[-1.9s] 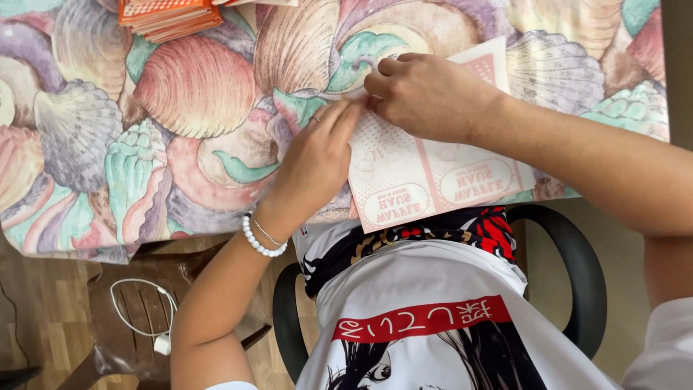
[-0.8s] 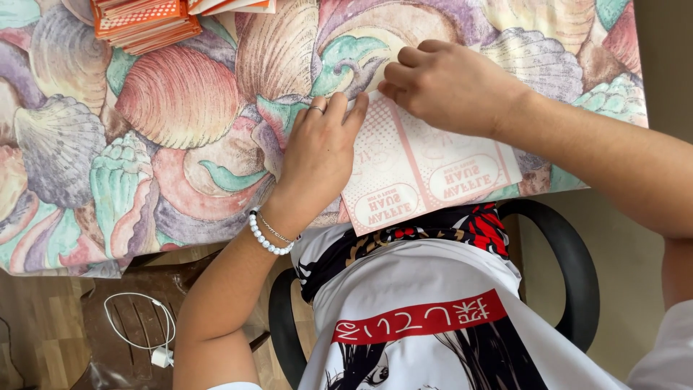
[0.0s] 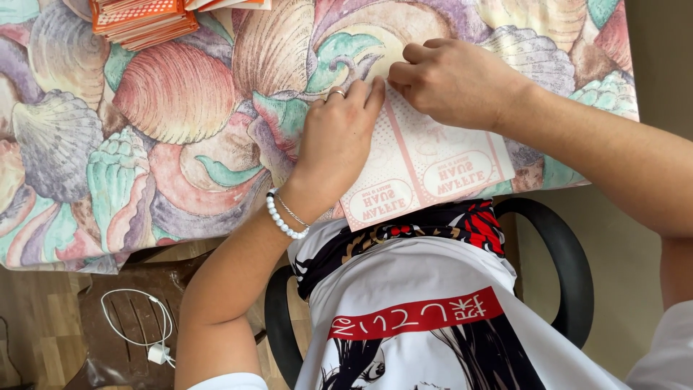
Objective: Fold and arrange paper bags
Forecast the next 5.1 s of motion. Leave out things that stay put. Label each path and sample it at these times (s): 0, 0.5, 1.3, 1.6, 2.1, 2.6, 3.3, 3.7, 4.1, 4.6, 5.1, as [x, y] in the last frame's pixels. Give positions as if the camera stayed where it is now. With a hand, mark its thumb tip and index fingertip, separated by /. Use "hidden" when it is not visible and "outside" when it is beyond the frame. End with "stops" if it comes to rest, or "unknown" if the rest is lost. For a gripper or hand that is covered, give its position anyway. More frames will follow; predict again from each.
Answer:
white and pink printed waffle paper sheets: [400, 135] [397, 141] [397, 143] [398, 141] [401, 139] [402, 139] [406, 134] [406, 128] [419, 40] stops
left hand: [355, 111]/[379, 77] [363, 112]/[375, 76] [372, 100]/[382, 87] [380, 79]/[393, 83] [383, 96]/[401, 66] [385, 93]/[401, 71] [381, 77]/[397, 88] [386, 62]/[400, 61] [304, 6]/[315, 3] [310, 33]/[324, 34] [322, 42]/[335, 61]
right hand: [411, 82]/[415, 85] [446, 61]/[457, 78] [458, 49]/[428, 59] [445, 46]/[432, 54] [477, 50]/[477, 74] [452, 48]/[438, 48] [487, 33]/[456, 43] [466, 64]/[493, 30] [478, 106]/outside [455, 36]/outside [452, 43]/outside

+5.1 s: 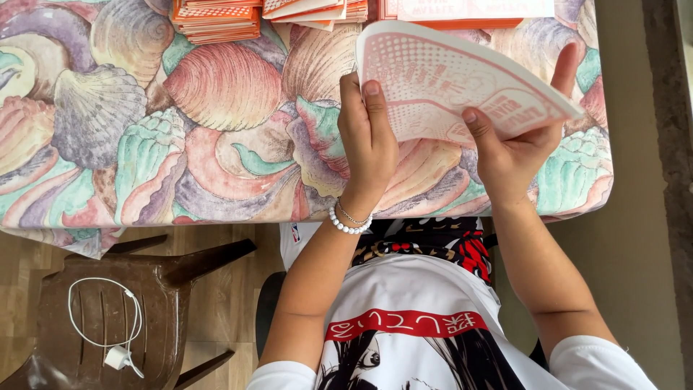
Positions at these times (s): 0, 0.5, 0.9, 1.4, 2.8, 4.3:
white and pink printed waffle paper sheets: [449, 95] [396, 160] [395, 158] [393, 152] [416, 83] [417, 89]
left hand: [369, 86]/[375, 103] [406, 94]/[398, 105] [409, 101]/[402, 91] [398, 99]/[414, 87] [351, 78]/[348, 65] [346, 86]/[344, 88]
right hand: [470, 106]/[545, 56] [477, 100]/[498, 34] [449, 86]/[444, 85] [451, 81]/[443, 82] [525, 13]/[529, 13] [479, 87]/[514, 41]

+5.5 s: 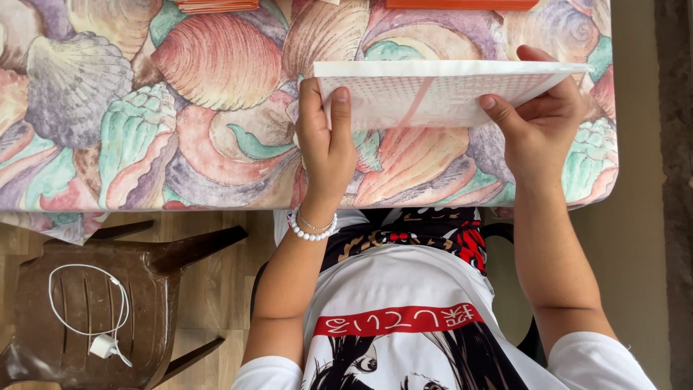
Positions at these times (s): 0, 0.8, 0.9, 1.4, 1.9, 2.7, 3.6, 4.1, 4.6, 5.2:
white and pink printed waffle paper sheets: [430, 94] [404, 140] [404, 141] [404, 145] [403, 144] [395, 150] [401, 145] [398, 143] [401, 138] [401, 136]
left hand: [338, 92]/[341, 96] [342, 118]/[338, 132] [342, 117]/[339, 130] [343, 119]/[330, 133] [357, 107]/[375, 85] [357, 110]/[385, 88] [408, 89]/[420, 94] [407, 102]/[436, 79] [410, 101]/[437, 73] [411, 95]/[437, 72]
right hand: [486, 96]/[520, 55] [418, 87]/[414, 70] [409, 84]/[406, 78] [389, 90]/[385, 91] [390, 91]/[387, 94] [430, 99]/[439, 103] [475, 75]/[455, 79] [470, 84]/[480, 100] [473, 82]/[478, 99] [461, 79]/[449, 73]

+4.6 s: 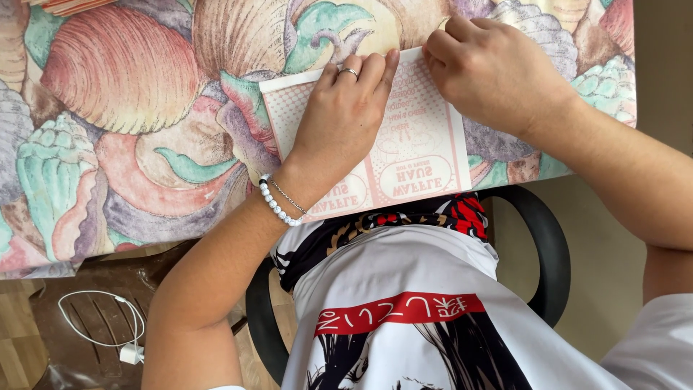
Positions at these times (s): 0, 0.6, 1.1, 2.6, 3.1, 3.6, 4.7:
white and pink printed waffle paper sheets: [367, 134] [365, 135] [367, 142] [386, 85] [398, 96] [392, 146] [374, 129]
left hand: [370, 89]/[397, 49] [369, 82]/[396, 48] [357, 88]/[394, 55] [253, 109]/[294, 99] [270, 113]/[310, 116] [299, 121]/[309, 158] [293, 111]/[282, 77]
right hand: [446, 49]/[454, 70] [427, 52]/[412, 46] [495, 43]/[451, 47] [421, 70]/[461, 20] [419, 85]/[457, 59] [354, 25]/outside [283, 55]/[282, 56]

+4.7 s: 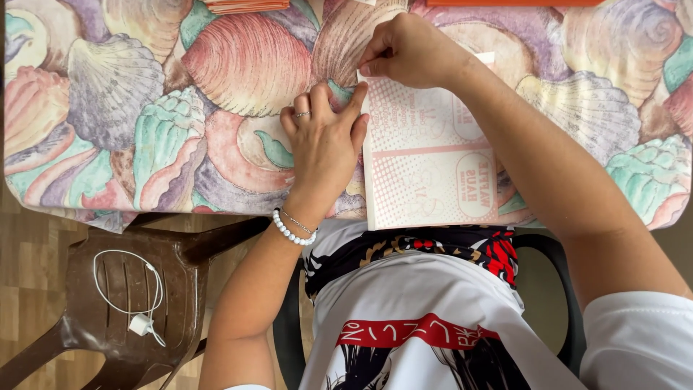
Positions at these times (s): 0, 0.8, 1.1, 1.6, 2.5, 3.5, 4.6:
left hand: [365, 116]/[364, 86] [369, 115]/[366, 84] [371, 112]/[363, 88] [371, 113]/[362, 82] [370, 123]/[359, 86] [374, 117]/[371, 82] [372, 107]/[394, 78]
right hand: [364, 71]/[363, 71] [380, 84]/[364, 84] [381, 87]/[372, 88] [386, 82]/[379, 82] [398, 86]/[413, 89] [434, 77]/[452, 84] [471, 83]/[459, 80]

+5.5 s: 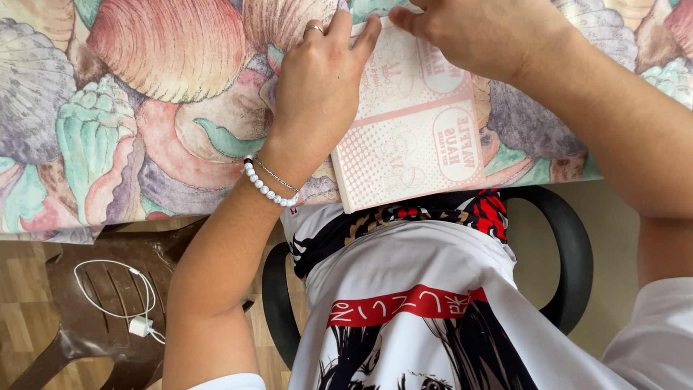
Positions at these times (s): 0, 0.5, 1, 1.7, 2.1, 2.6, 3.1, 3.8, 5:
white and pink printed waffle paper sheets: [403, 112] [401, 114] [394, 117] [396, 114] [405, 124] [411, 149] [405, 146] [423, 129] [426, 75]
left hand: [332, 59]/[370, 20] [327, 62]/[369, 26] [347, 61]/[376, 28] [347, 54]/[386, 23] [365, 50]/[370, 35] [331, 95]/[316, 69] [341, 145]/[328, 124] [325, 99]/[324, 104] [321, 92]/[318, 77]

